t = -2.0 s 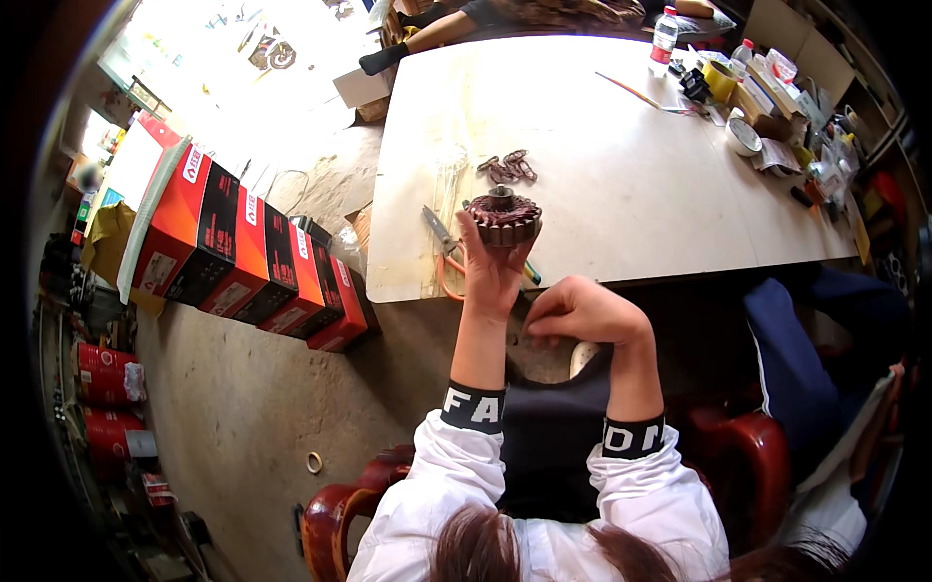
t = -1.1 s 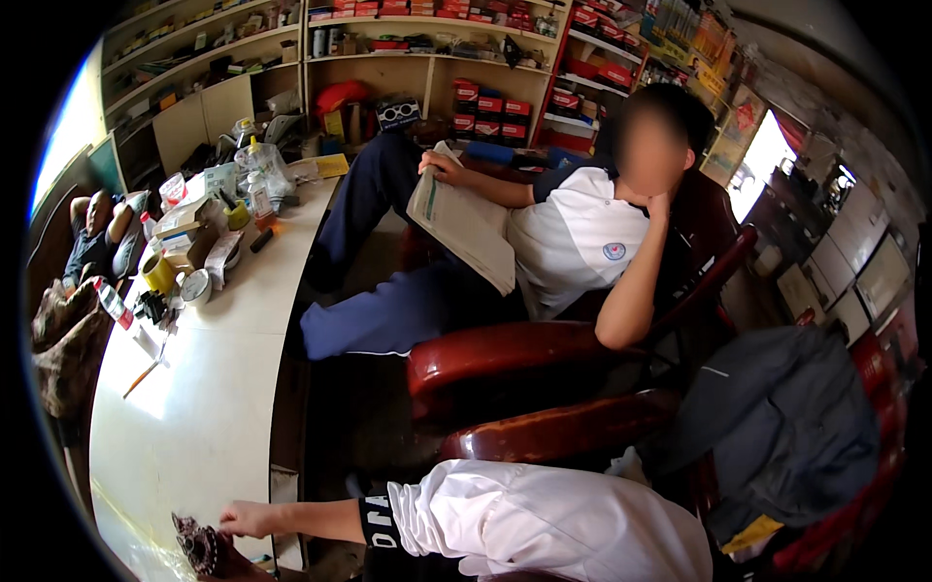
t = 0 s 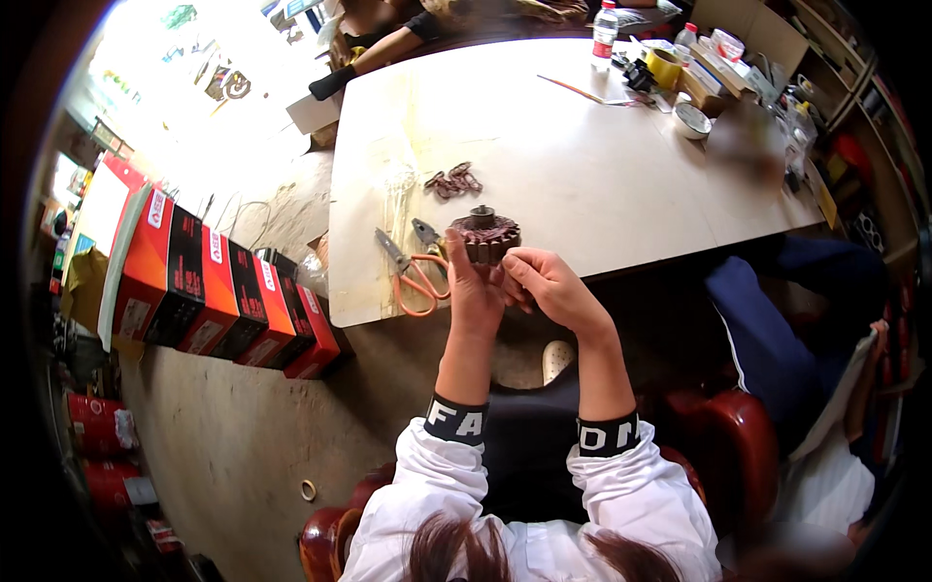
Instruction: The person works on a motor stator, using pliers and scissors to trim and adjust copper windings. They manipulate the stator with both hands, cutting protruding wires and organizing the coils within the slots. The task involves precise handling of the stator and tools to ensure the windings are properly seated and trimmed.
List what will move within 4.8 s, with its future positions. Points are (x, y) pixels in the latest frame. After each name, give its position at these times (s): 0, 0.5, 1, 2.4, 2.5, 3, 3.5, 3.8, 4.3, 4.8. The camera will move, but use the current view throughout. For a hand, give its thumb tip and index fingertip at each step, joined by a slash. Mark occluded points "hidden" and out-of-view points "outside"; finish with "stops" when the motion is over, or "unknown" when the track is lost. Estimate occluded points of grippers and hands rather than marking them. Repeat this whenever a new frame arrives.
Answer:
round motor stator with copper windings: (484, 237) (436, 233) (429, 235) (502, 219) (504, 219) (498, 215) (496, 213) (502, 216) (504, 210) (514, 200)
slim white pen: hidden hidden hidden hidden hidden hidden hidden hidden (649, 114) (640, 175)
left hand: (439, 235)/(489, 235) (392, 232)/(430, 214) (408, 229)/(417, 219) (486, 208)/(488, 211) (487, 207)/(485, 215) (481, 205)/(469, 213) (477, 220)/(465, 215) (481, 225)/(471, 216) (486, 218)/(471, 213) (507, 202)/(487, 199)
right hand: (507, 257)/(513, 285) (579, 219)/(574, 246) (609, 212)/(618, 205) (498, 245)/(508, 230) (502, 244)/(514, 226) (528, 235)/(532, 214) (644, 103)/(649, 98) (654, 98)/(667, 99) (623, 148)/(652, 142) (660, 208)/(666, 204)

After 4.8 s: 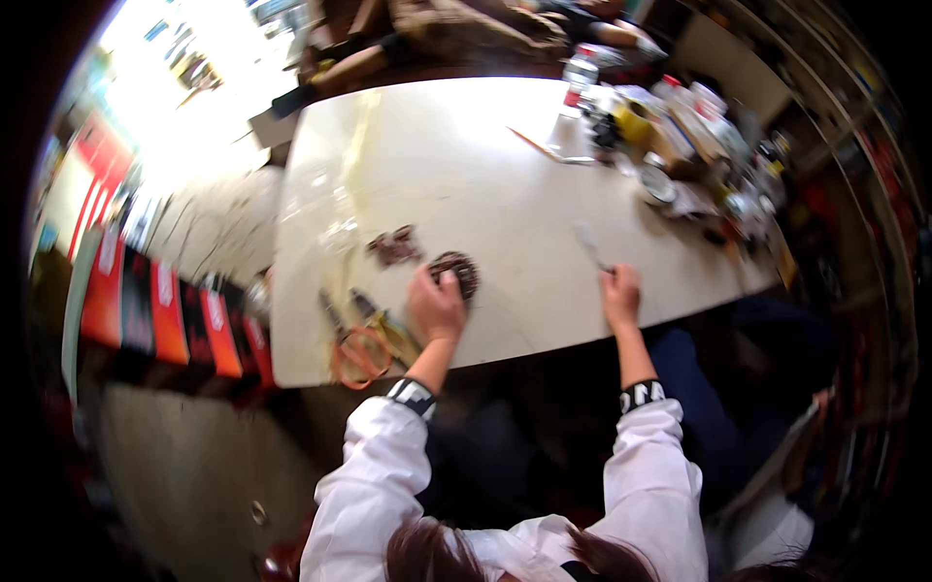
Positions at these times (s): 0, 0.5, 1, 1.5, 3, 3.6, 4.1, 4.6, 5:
bunch of copper wire coils: (395, 246) (395, 246) (395, 246) (418, 241) (334, 239) (338, 228) (358, 359) (370, 383) (348, 350)
clear ribbed plastic container: (329, 218) (329, 218) (329, 218) (329, 218) (329, 218) (320, 216) (377, 379) (388, 401) (350, 370)
slim white pen: (588, 244) (667, 258) stops
left hand: (446, 273)/(427, 265) (458, 272)/(435, 264) (414, 252)/(382, 249) (425, 247)/(416, 236) (442, 286)/(410, 259) (352, 220)/(281, 209) (405, 412)/(316, 347) (409, 428)/(334, 368) (386, 381)/(302, 342)
right hand: (606, 275)/(613, 271) (665, 272)/(678, 282) (512, 260)/(520, 252) (519, 249)/(517, 249) (481, 292)/(486, 286) (491, 266)/(501, 258) (421, 389)/(394, 302) (429, 406)/(390, 330) (420, 356)/(409, 301)

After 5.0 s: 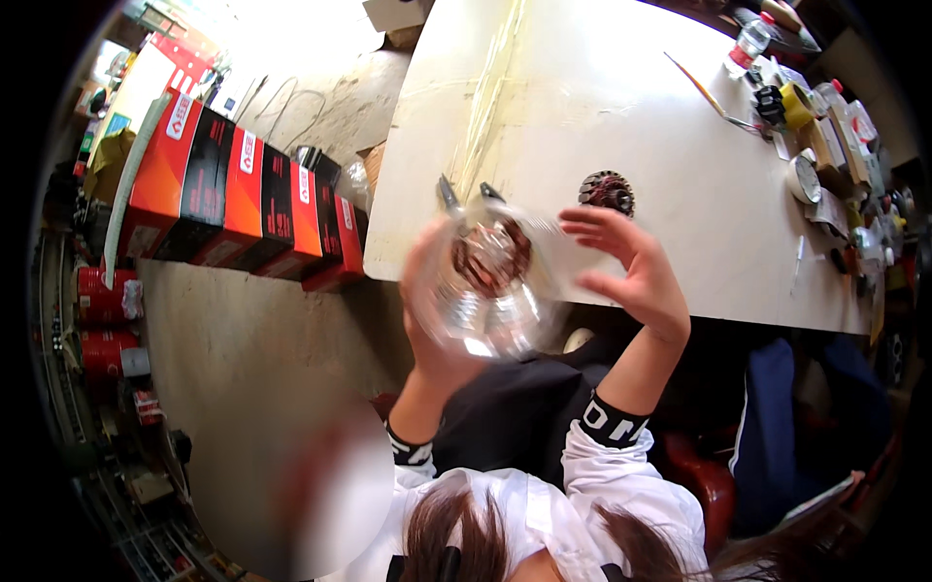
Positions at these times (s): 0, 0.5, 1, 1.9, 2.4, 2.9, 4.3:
round motor stator with copper windings: (606, 196) (606, 196) (596, 184) (634, 211) (674, 244) (571, 275) (562, 205)
bunch of copper wire coils: (491, 255) (498, 114) hidden hidden hidden (512, 115) (512, 115)
clear ribbed plastic container: (488, 281) (484, 90) hidden hidden hidden (514, 99) (514, 99)
left hand: (521, 301)/(428, 231) (507, 102)/(428, 84) (648, 182)/(600, 107) (684, 259)/(674, 190) (691, 300)/(693, 242) (563, 273)/(550, 233) (587, 295)/(565, 247)
right hand: (571, 282)/(572, 213) (618, 236)/(630, 226) (592, 195)/(588, 202) (614, 253)/(621, 244) (694, 248)/(666, 238) (619, 289)/(607, 282) (561, 301)/(586, 221)

